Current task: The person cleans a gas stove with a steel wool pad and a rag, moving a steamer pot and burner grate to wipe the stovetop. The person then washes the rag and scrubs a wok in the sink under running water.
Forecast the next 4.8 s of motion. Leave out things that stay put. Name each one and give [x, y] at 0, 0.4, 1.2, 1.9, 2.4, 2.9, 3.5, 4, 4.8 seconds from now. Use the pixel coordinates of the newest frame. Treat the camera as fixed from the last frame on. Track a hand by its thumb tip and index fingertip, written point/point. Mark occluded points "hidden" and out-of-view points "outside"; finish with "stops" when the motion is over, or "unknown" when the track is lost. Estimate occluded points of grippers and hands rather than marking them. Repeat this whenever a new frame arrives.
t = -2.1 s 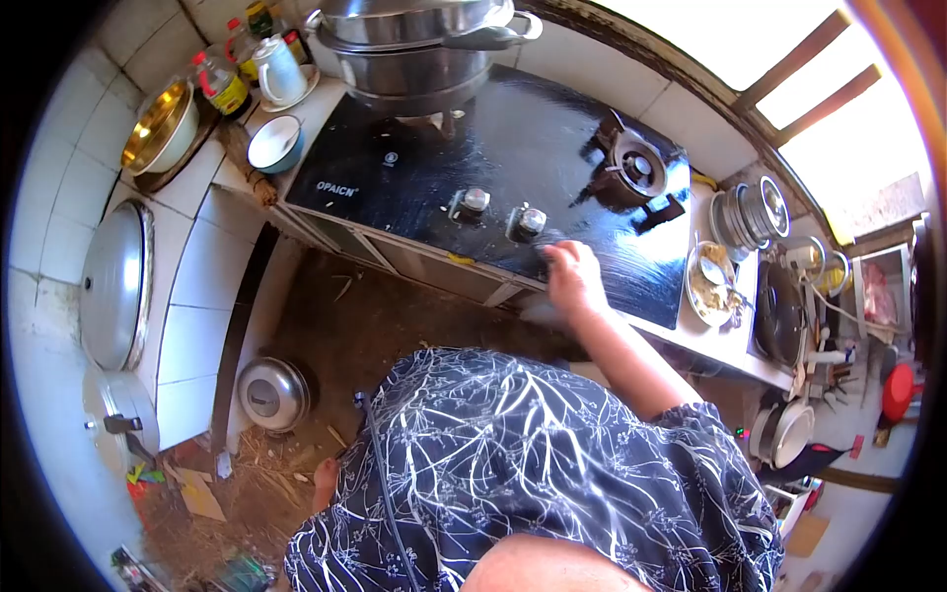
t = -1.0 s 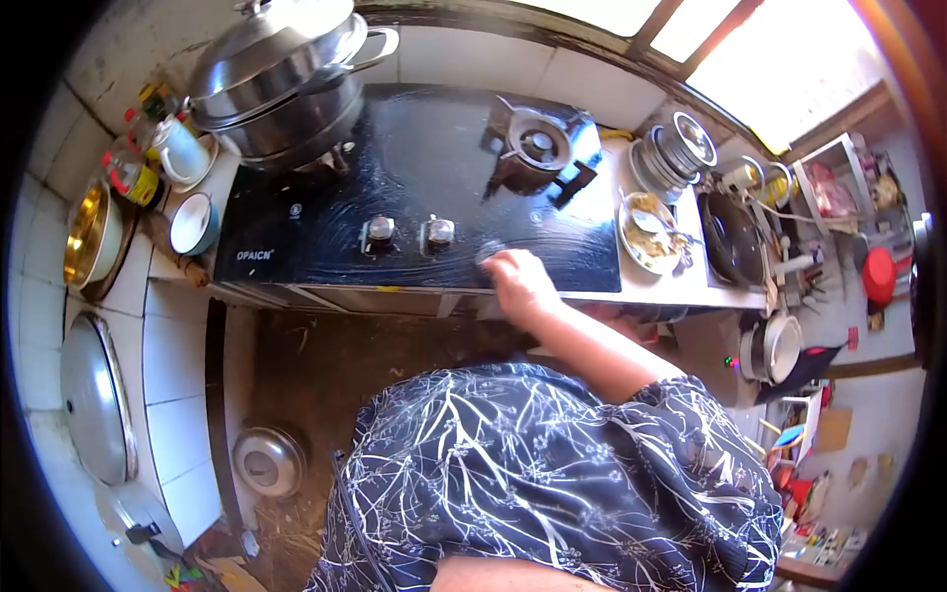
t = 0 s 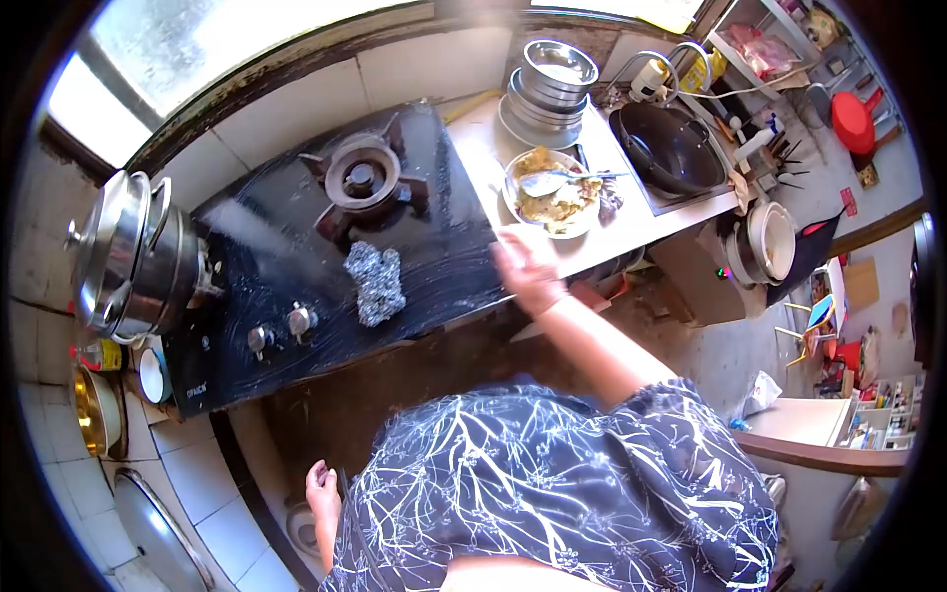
steel wool pad: [376, 283] [376, 283] [376, 283] [376, 283] [376, 283] [376, 283] [376, 283] [360, 309] [205, 363]
pale gray rag: [608, 200] [604, 201] [528, 245] [405, 313] [395, 289] [406, 310] [390, 263] [410, 272] [368, 304]
left hand: [328, 470]/[319, 461] [330, 442]/[321, 430] [359, 350]/[335, 312] [380, 341]/[374, 307] [338, 320]/[335, 302] [411, 351]/[389, 273] [375, 328]/[365, 299] [366, 335]/[345, 274] [224, 371]/[178, 354]
right hand: [499, 248]/[500, 230] [604, 199]/[618, 192] [547, 243]/[539, 230] [432, 252]/[441, 245] [471, 175]/[477, 176] [410, 309]/[384, 264] [482, 231]/[471, 207] [408, 295]/[402, 251] [385, 342]/[361, 318]

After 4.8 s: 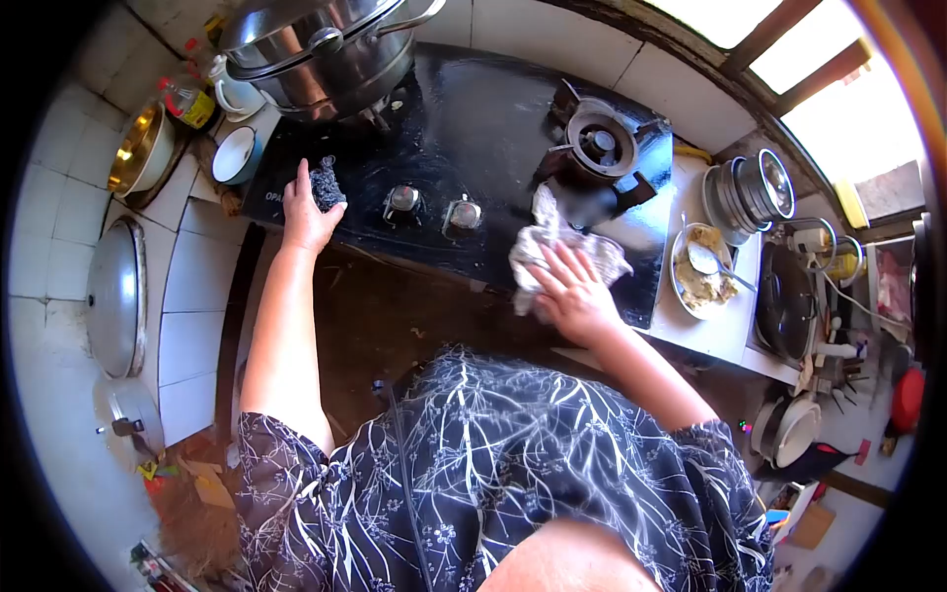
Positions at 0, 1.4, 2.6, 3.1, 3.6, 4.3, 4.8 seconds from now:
pale gray rag: [559, 256] [667, 277] [653, 141] [526, 83] [475, 136] [499, 119] [570, 239]
left hand: [339, 206]/[303, 155] [262, 312]/[221, 297] [320, 430]/[276, 422] [342, 461]/[306, 459] [352, 459]/[319, 461] [332, 433]/[310, 426] [444, 226]/[431, 164]
right hand: [541, 297]/[535, 261] [654, 305]/[673, 270] [653, 137]/[658, 124] [536, 89]/[527, 75] [476, 163]/[460, 155] [488, 129]/[498, 102] [609, 223]/[603, 208]

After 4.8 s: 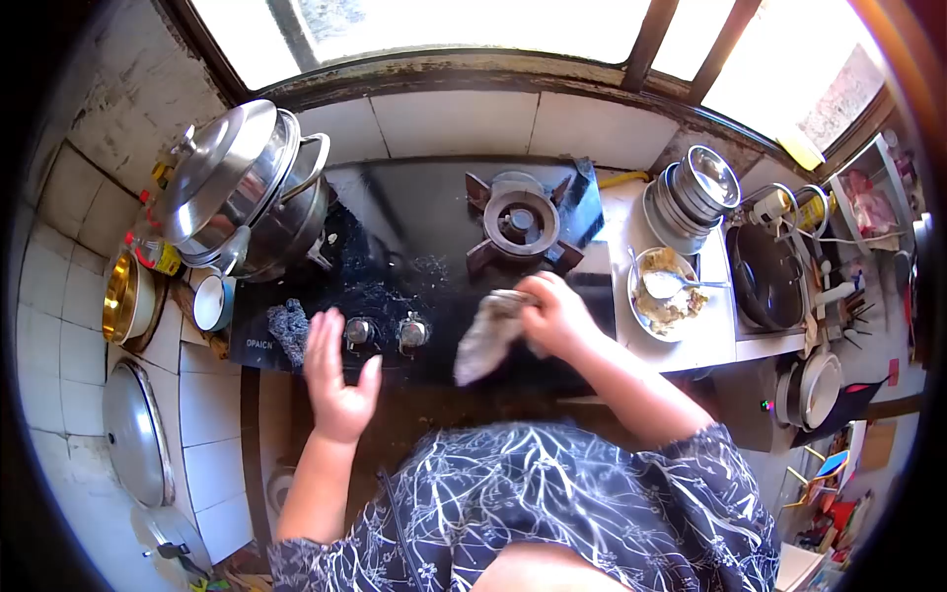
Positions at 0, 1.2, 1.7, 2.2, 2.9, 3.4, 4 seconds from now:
pale gray rag: [493, 332] [567, 213] [505, 242] [461, 319] [509, 357] [592, 292] [529, 326]
round metal burner grate: [519, 222] [535, 164] [535, 157] [538, 169] [524, 207] [517, 212] [526, 213]
left hand: [372, 361]/[339, 321] [510, 183]/[538, 144] [510, 174]/[536, 136] [510, 184]/[532, 149] [511, 242]/[524, 213] [516, 243]/[521, 230] [477, 277]/[489, 235]
right hand: [526, 305]/[518, 291] [569, 230]/[578, 199] [508, 251]/[502, 227] [466, 335]/[443, 325] [521, 377]/[500, 370] [602, 312]/[601, 291] [528, 351]/[511, 331]

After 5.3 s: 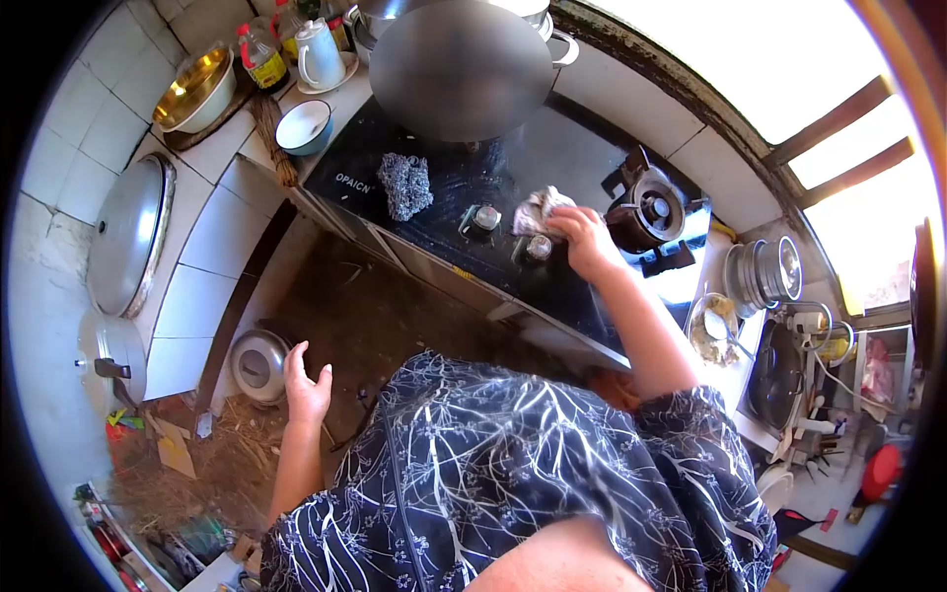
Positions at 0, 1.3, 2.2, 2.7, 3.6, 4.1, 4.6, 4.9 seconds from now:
pale gray rag: [540, 213] [461, 204] [435, 190] stops
lidded steel steamer pot: [456, 56] [456, 56] [462, 38] [506, 44] [706, 170] [687, 180] [687, 155] [687, 155]
left hand: [326, 370]/[304, 342] [448, 222]/[416, 166] outside/[364, 9] outside [626, 60]/[610, 80] [585, 99]/[564, 95] [348, 168]/[327, 130] [292, 193]/[275, 155]
right hand: [569, 240]/[548, 223] [482, 208]/[494, 167] [575, 47]/[561, 65] [629, 62]/[619, 75] [778, 209]/[776, 219] [778, 226]/[759, 223] [549, 264]/[554, 259] [420, 218]/[417, 169]

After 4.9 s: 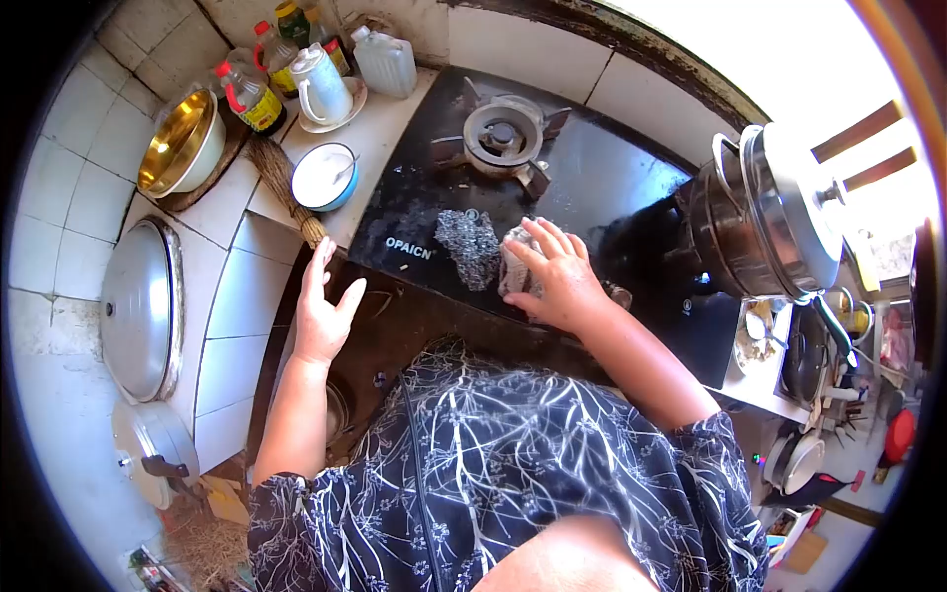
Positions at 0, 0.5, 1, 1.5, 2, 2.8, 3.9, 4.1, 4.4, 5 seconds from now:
steel wool pad: [468, 246] [451, 227] [497, 111] [599, 135] [463, 73] [446, 94] [383, 245] [417, 217] [523, 216] [516, 212]
left hand: [361, 283]/[326, 239] [348, 291]/[322, 252] [335, 309]/[305, 277] [318, 225]/[325, 226] [324, 208]/[338, 210] [301, 187]/[317, 190] [364, 239]/[372, 224] [361, 227]/[366, 220] [391, 179]/[398, 143] [484, 171]/[522, 146]
right hand: [519, 295]/[510, 243] [475, 259]/[464, 238] [518, 147]/[517, 119] [604, 127]/[612, 113] [464, 85]/[466, 71] [451, 101]/[439, 94] [408, 261]/[393, 244] [440, 247]/[431, 227] [535, 244]/[535, 222] [546, 228]/[542, 191]

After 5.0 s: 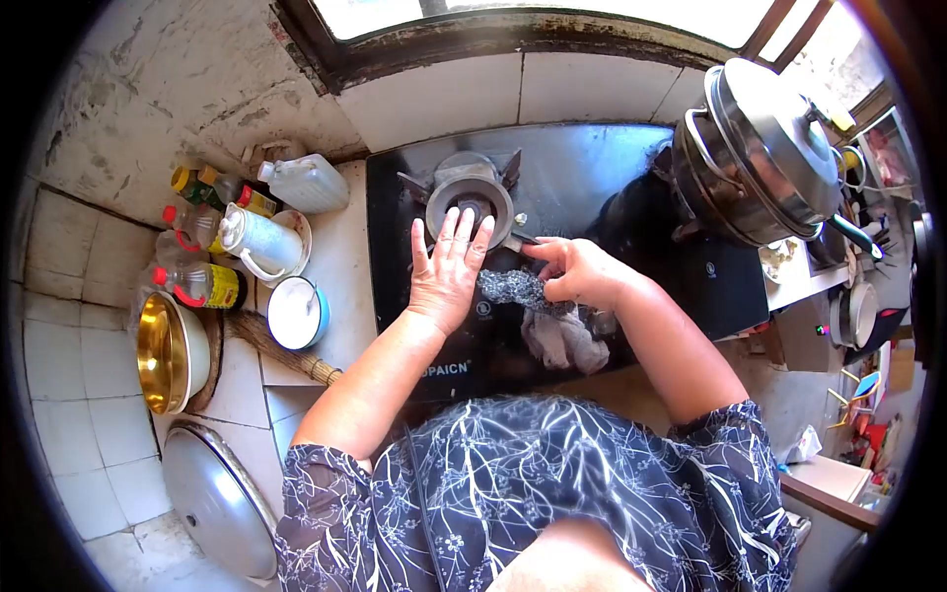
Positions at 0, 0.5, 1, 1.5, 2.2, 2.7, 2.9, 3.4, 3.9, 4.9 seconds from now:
steel wool pad: [513, 287] [580, 224] [443, 250] [442, 247] [430, 311] [404, 274] [423, 397] [452, 306] [452, 306] [476, 314]
pale gray rag: [564, 337] [564, 337] [564, 337] [564, 337] [564, 337] [564, 337] [564, 337] [548, 315] [689, 266] [675, 298]
round metal burner grate: [471, 210] [472, 178] [470, 138] [474, 131] [472, 140] [473, 142] [474, 144] [476, 142] stops
left hand: [463, 262]/[486, 221] [448, 212]/[467, 160] [442, 162]/[459, 118] [448, 157]/[465, 113] [451, 171]/[467, 127] [450, 176]/[465, 127] [449, 178]/[466, 131] [446, 168]/[466, 121] [445, 162]/[466, 116] [445, 158]/[469, 114]
right hand: [551, 294]/[527, 252] [623, 226]/[583, 195] [473, 277]/[453, 254] [460, 263]/[444, 244] [462, 329]/[446, 313] [427, 301]/[411, 285] [441, 392]/[422, 385] [534, 350]/[532, 306] [709, 290]/[715, 264] [503, 331]/[492, 321]

